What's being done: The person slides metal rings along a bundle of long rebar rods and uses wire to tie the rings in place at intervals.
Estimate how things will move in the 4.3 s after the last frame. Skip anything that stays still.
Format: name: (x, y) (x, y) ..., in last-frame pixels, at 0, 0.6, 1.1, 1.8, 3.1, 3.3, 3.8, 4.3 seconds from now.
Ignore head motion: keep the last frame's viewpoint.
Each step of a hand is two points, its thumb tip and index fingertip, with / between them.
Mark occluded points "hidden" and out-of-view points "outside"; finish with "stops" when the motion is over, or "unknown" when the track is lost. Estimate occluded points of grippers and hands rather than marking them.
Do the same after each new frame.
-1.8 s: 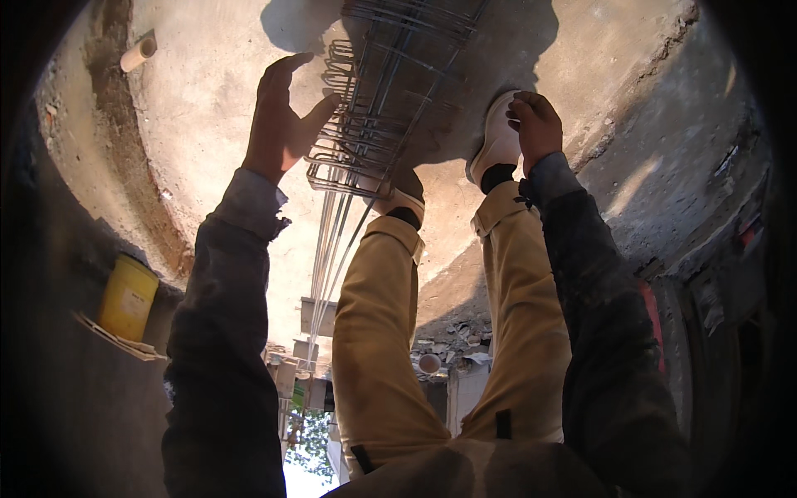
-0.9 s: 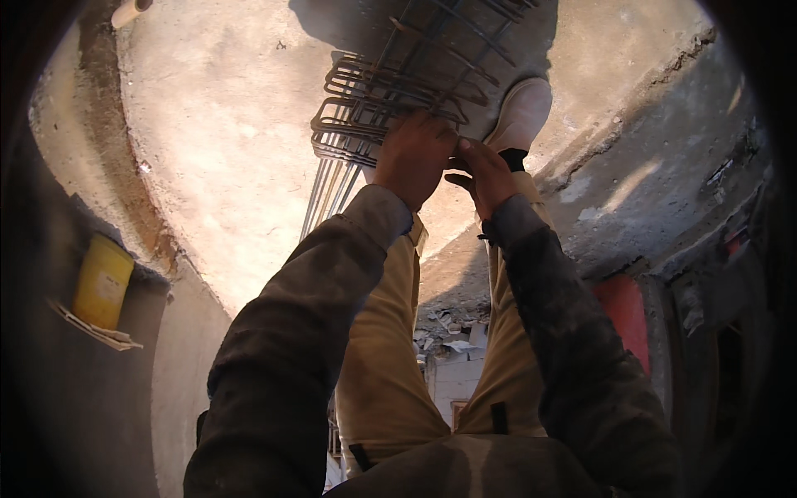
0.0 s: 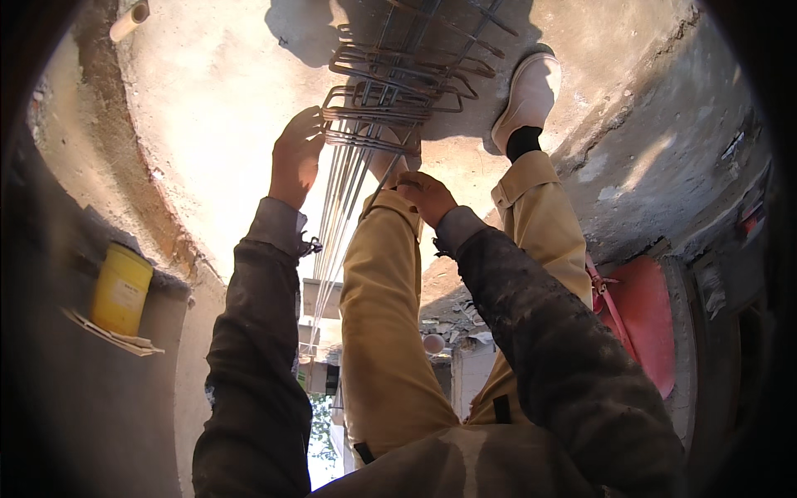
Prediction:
large bunch of rectangular steel rings: (386, 106) (383, 100) (383, 95) (392, 83) (368, 139) (357, 176) (326, 263) (320, 295)
bundle of long rebar rods: (342, 205) (334, 218) (344, 223) (375, 180) stops
left hand: (326, 135)/(321, 113) (340, 147)/(339, 151) (322, 140)/(322, 135) (341, 144)/(339, 132) (427, 355)/(411, 343) (432, 345)/(421, 337) (404, 351)/(403, 342) (408, 349)/(407, 338)
right hand: (401, 184)/(400, 177) (395, 159)/(390, 162) (394, 161)/(394, 163) (419, 162)/(423, 156) (369, 154)/(381, 100) (357, 185)/(364, 140) (323, 272)/(324, 254) (337, 304)/(322, 292)

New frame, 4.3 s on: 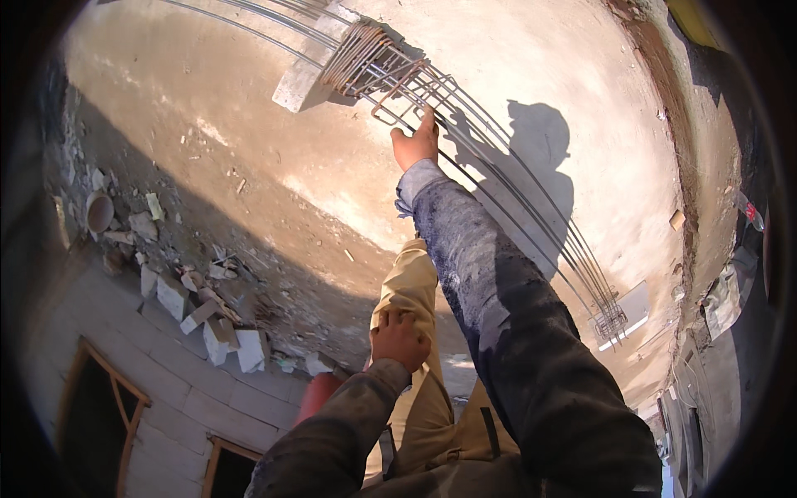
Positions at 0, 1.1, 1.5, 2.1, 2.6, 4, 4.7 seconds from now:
small bunch of rectangular steel rings: (610, 324) (621, 327) (622, 324) (596, 268) (530, 143) (633, 340) hidden
left hand: (424, 336)/(413, 316) (465, 350)/(460, 328) (462, 351)/(454, 330) (441, 340)/(429, 320) (421, 335)/(411, 313) (572, 369)/(578, 353) (620, 321)/(622, 314)
right hand: (402, 131)/(434, 110) (604, 317)/(610, 322) (600, 311)/(606, 316) (553, 243)/(566, 251) (431, 165)/(440, 147) (547, 408)/(548, 401) (586, 337)/(583, 332)

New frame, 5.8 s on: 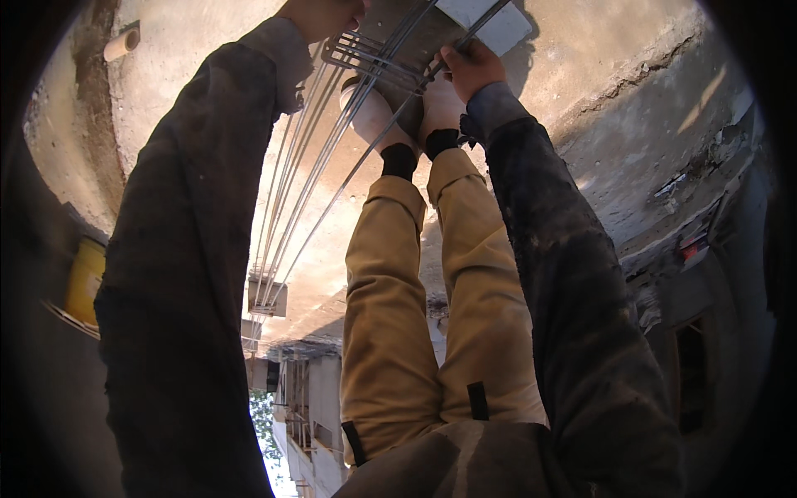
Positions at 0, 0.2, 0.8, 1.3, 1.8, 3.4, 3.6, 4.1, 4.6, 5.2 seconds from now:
bundle of long rebar rods: (299, 187) (290, 187) (304, 176) (304, 176) (304, 176) (348, 114) (348, 112) (291, 192) stops
rectangular steel ring: (375, 62) (375, 62) (376, 63) (381, 63) (334, 148) hidden hidden (337, 138) stops
rectangular steel ring: (371, 68) (371, 68) (373, 69) (377, 69) (329, 155) hidden hidden (326, 156) (329, 151) (303, 193)
left hand: (360, 5)/(360, 5) (357, 3)/(357, 4) (340, 54)/(331, 33) (354, 52)/(338, 36) (294, 169)/(292, 155) (336, 63)/(339, 53) (331, 68)/(334, 55) (338, 175)/(322, 172) (349, 158)/(349, 153) (321, 193)/(327, 191)
right hand: (441, 51)/(445, 51) (439, 48)/(439, 47) (423, 66)/(432, 49) (414, 87)/(427, 76) (385, 216)/(382, 184) (462, 44)/(471, 44) (457, 45)/(467, 46) (482, 98)/(489, 95) (409, 156)/(407, 145) (404, 143)/(403, 130)

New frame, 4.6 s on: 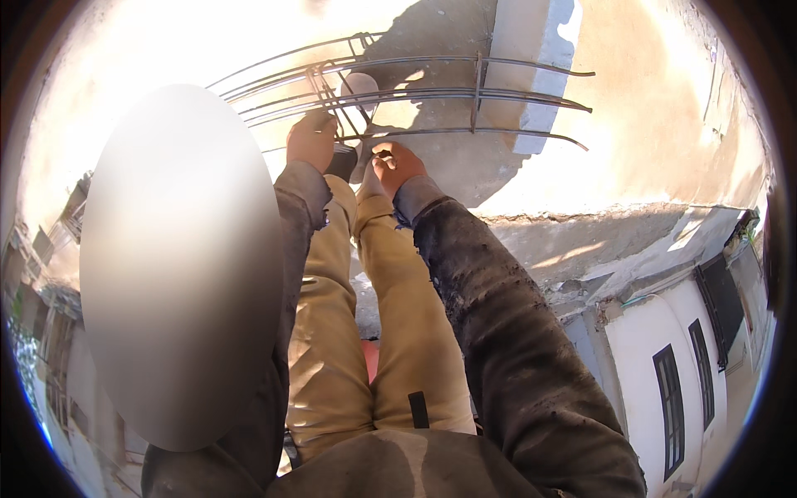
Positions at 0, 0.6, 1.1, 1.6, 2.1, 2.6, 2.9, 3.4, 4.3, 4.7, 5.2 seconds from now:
bundle of long rebar rods: (261, 100) (261, 100) (261, 100) (156, 164) (157, 161) (175, 145) (173, 145) (254, 110) (170, 141) stops
rectangular steel ring: (352, 100) (352, 100) (334, 100) (312, 102) (301, 106) stops
rectangular steel ring: (324, 100) (264, 111) (204, 139) (207, 137) (205, 137) (199, 136) (196, 142) stops
left hand: (333, 120)/(329, 117) (272, 128)/(271, 132) (207, 156)/(207, 154) (212, 153)/(211, 149) (212, 163)/(211, 158) (236, 142)/(235, 140) (246, 97)/(241, 78) (268, 83)/(266, 78) (215, 184)/(205, 160) (242, 343)/(218, 316) (220, 330)/(203, 305)
right hand: (379, 161)/(380, 151) (390, 148)/(394, 139) (347, 116)/(353, 111) (327, 116)/(335, 111) (347, 131)/(356, 121) (395, 148)/(398, 144) (334, 126)/(335, 125) (324, 137)/(325, 139) (344, 171)/(348, 164) (325, 185)/(333, 172) (386, 140)/(438, 90)

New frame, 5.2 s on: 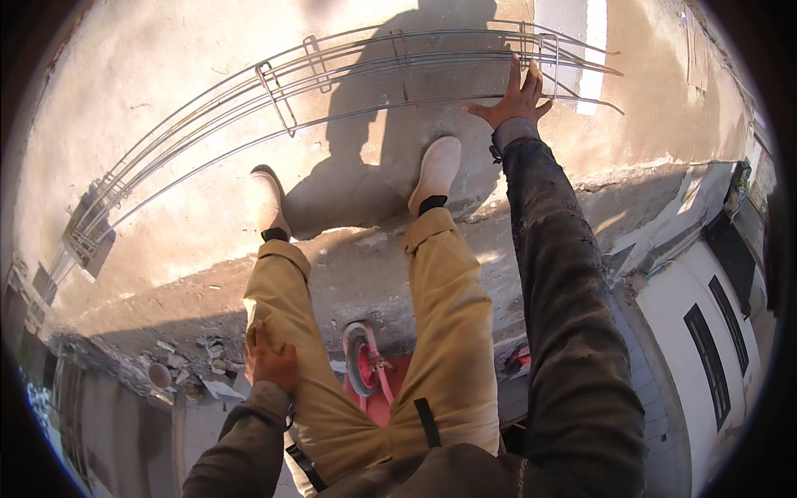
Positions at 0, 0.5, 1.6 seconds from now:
right hand: (471, 107)/(516, 59) (466, 98)/(508, 48) (451, 96)/(479, 67)

